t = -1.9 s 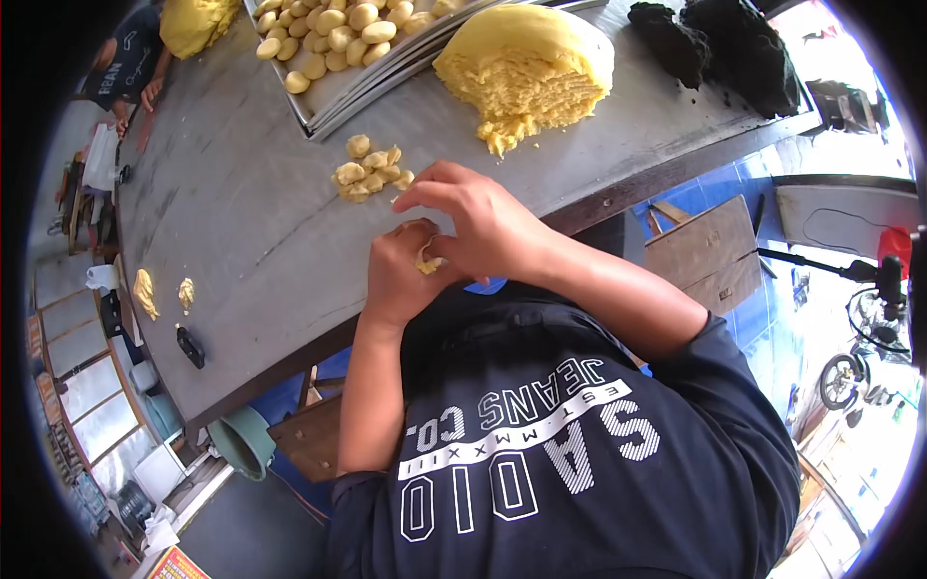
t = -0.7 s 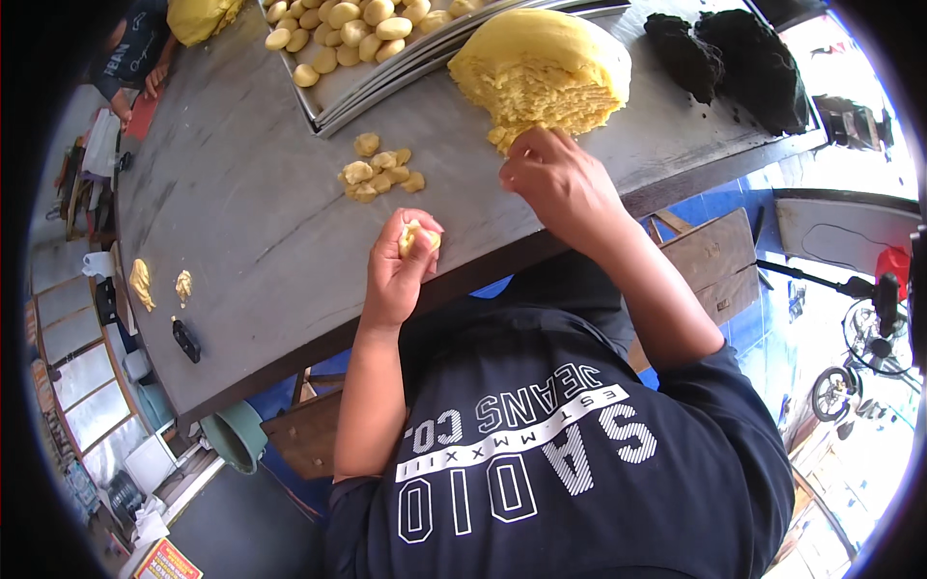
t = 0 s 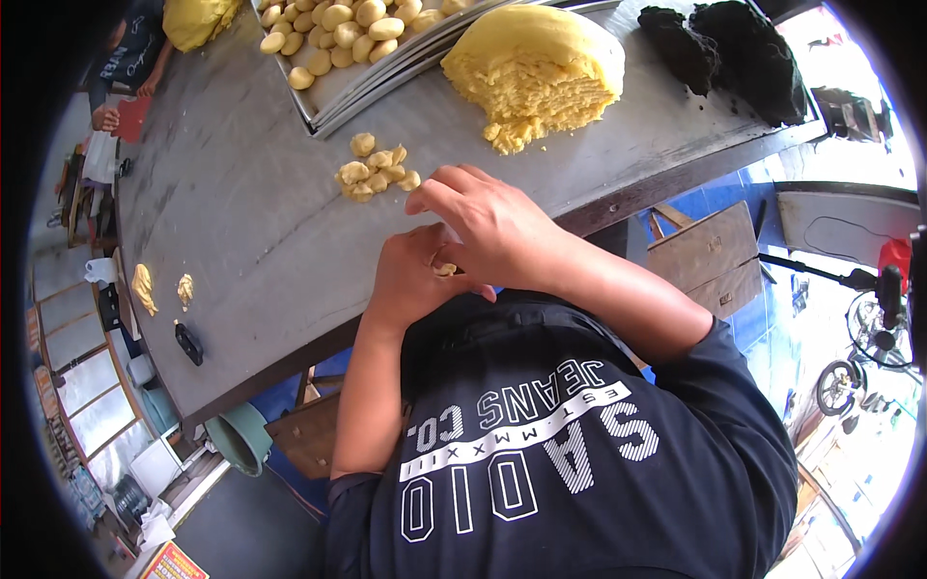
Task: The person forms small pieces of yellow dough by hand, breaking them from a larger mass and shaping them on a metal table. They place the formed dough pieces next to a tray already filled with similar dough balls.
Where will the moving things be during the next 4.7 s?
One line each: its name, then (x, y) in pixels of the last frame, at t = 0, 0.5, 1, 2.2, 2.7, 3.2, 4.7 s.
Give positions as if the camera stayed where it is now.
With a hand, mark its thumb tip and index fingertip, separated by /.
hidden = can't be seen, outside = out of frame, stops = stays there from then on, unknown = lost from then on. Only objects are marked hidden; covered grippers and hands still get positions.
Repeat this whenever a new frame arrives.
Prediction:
small yellow dough piece: (445, 268) (409, 243) hidden (432, 252) (428, 255) (423, 234) hidden
left hand: (493, 280)/(467, 249) (451, 234)/(437, 250) (440, 232)/(438, 230) (447, 259)/(426, 217) (426, 231)/(415, 235) (412, 243)/(403, 220) (409, 252)/(403, 232)
right hand: (438, 245)/(421, 208) (508, 171)/(509, 164) (493, 147)/(490, 127) (509, 162)/(496, 150) (515, 181)/(499, 164) (506, 185)/(500, 161) (509, 177)/(510, 162)

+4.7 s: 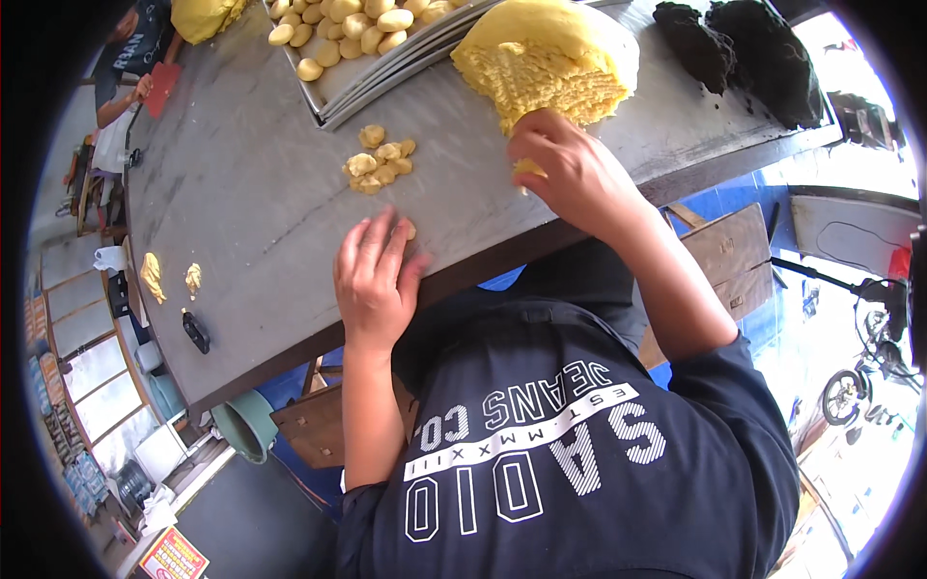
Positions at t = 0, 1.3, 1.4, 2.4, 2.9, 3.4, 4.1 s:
small yellow dough piece: (407, 230) (402, 235) (402, 235) (418, 234) (439, 255) (426, 228) (420, 236)
left hand: (417, 245)/(411, 224) (374, 176)/(379, 180) (370, 197)/(367, 198) (435, 222)/(424, 196) (495, 288)/(453, 243) (430, 225)/(446, 216) (403, 210)/(425, 229)
right hand: (520, 172)/(522, 156) (515, 173)/(508, 154) (518, 174)/(509, 153) (447, 236)/(440, 221) (449, 245)/(433, 200) (528, 151)/(519, 145) (573, 147)/(555, 130)

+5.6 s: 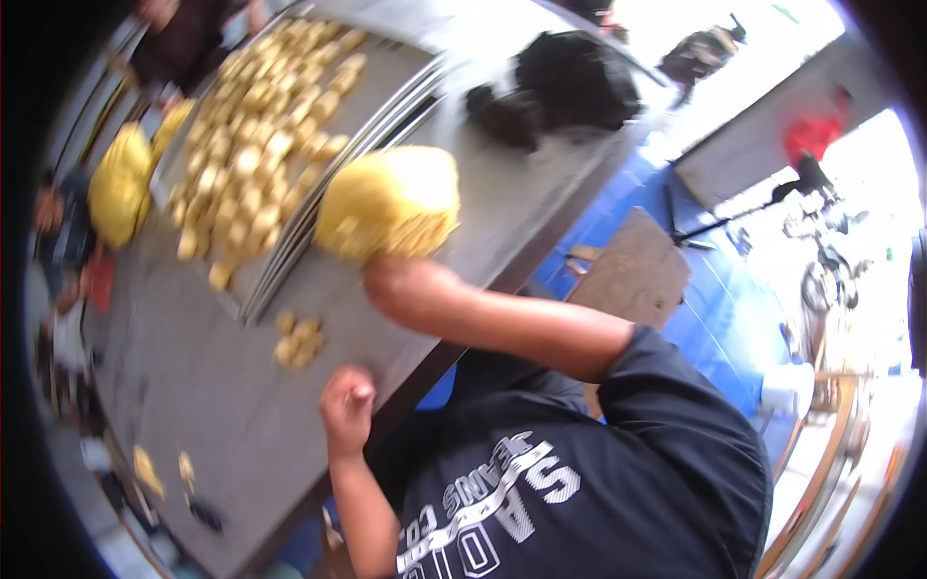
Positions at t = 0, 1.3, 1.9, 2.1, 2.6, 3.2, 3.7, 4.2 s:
small yellow dough piece: hidden (359, 375) (359, 386) (361, 385) (364, 382) (361, 385) (365, 381) (247, 243)
left hand: (363, 388)/(365, 396) (355, 376)/(340, 347) (357, 382)/(344, 358) (364, 381)/(347, 357) (364, 385)/(354, 381) (357, 382)/(349, 384) (351, 347)/(344, 355) (307, 354)/(286, 333)
right hand: (385, 312)/(378, 300) (408, 289)/(389, 261) (412, 280)/(396, 270) (411, 296)/(398, 289) (423, 281)/(411, 275) (397, 303)/(386, 293) (418, 304)/(409, 301) (410, 295)/(405, 287)

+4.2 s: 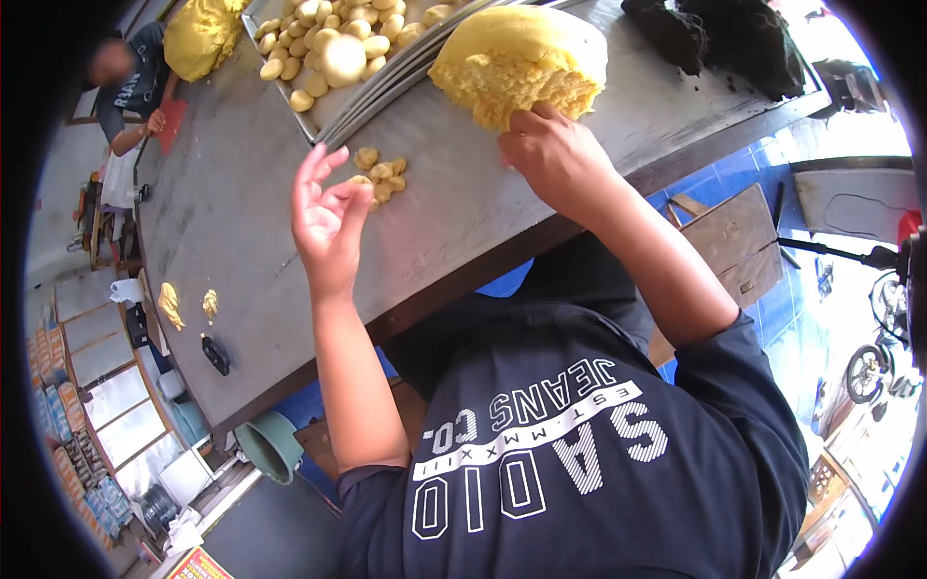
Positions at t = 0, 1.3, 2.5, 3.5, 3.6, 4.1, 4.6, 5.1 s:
small yellow dough piece: (359, 188) (387, 230) hidden (413, 210) (404, 223) (425, 258) (420, 238) (408, 245)
left hand: (379, 192)/(361, 166) (399, 230)/(393, 222) (466, 194)/(449, 208) (379, 221)/(373, 191) (398, 224)/(385, 200) (473, 275)/(437, 250) (441, 251)/(437, 229) (383, 231)/(414, 229)
right hand: (518, 164)/(515, 154) (531, 164)/(519, 151) (510, 171)/(513, 163) (436, 234)/(429, 215) (430, 239)/(421, 220) (448, 260)/(421, 233) (516, 154)/(508, 147) (507, 190)/(493, 179)

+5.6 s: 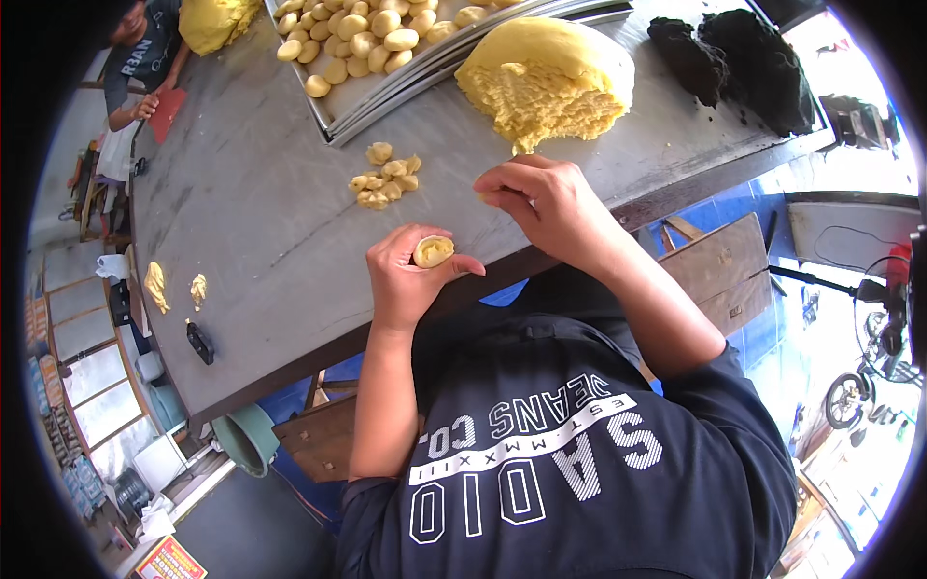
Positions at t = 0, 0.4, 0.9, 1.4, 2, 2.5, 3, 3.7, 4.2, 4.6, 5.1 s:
small yellow dough piece: (433, 252) (441, 260) hidden hidden (441, 230) (425, 247) (423, 248) (415, 262) hidden hidden hidden
small yellow dough piece: hidden hidden hidden hidden hidden hidden hidden hidden (340, 194) (404, 248) (412, 263)
left hand: (475, 259)/(443, 242) (487, 270)/(452, 251) (460, 249)/(433, 252) (395, 233)/(415, 258) (429, 231)/(435, 191) (427, 243)/(413, 208) (419, 248)/(412, 241) (406, 246)/(398, 229) (346, 199)/(346, 194) (416, 251)/(406, 240) (425, 211)/(403, 209)
right hand: (495, 201)/(485, 192) (467, 256)/(462, 232) (535, 188)/(518, 168) (562, 129)/(549, 96) (536, 169)/(521, 154) (539, 168)/(525, 156) (528, 190)/(519, 170) (535, 194)/(531, 186) (541, 181)/(531, 165) (527, 188)/(536, 167) (522, 194)/(524, 181)

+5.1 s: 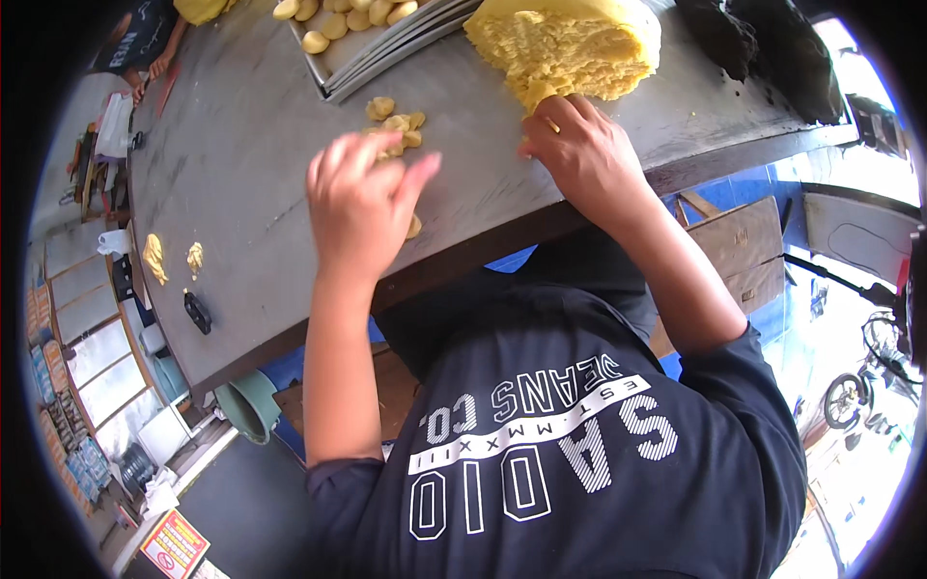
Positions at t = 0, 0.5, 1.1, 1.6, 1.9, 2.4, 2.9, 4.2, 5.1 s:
small yellow dough piece: (413, 226) (411, 228) (408, 231) (435, 178) (435, 168) (447, 218) (431, 195) (463, 237) hidden
left hand: (428, 170)/(404, 168) (467, 126)/(441, 148) (392, 228)/(384, 227) (402, 180)/(394, 158) (435, 186)/(426, 160) (498, 247)/(459, 209) (409, 177)/(443, 183) (510, 265)/(458, 230) (402, 190)/(427, 217)
right hand: (534, 155)/(537, 141) (534, 136)/(534, 125) (550, 138)/(547, 122) (505, 184)/(493, 163) (464, 188)/(453, 171) (466, 212)/(440, 177) (566, 125)/(561, 114) (464, 224)/(466, 180) (614, 99)/(605, 74)

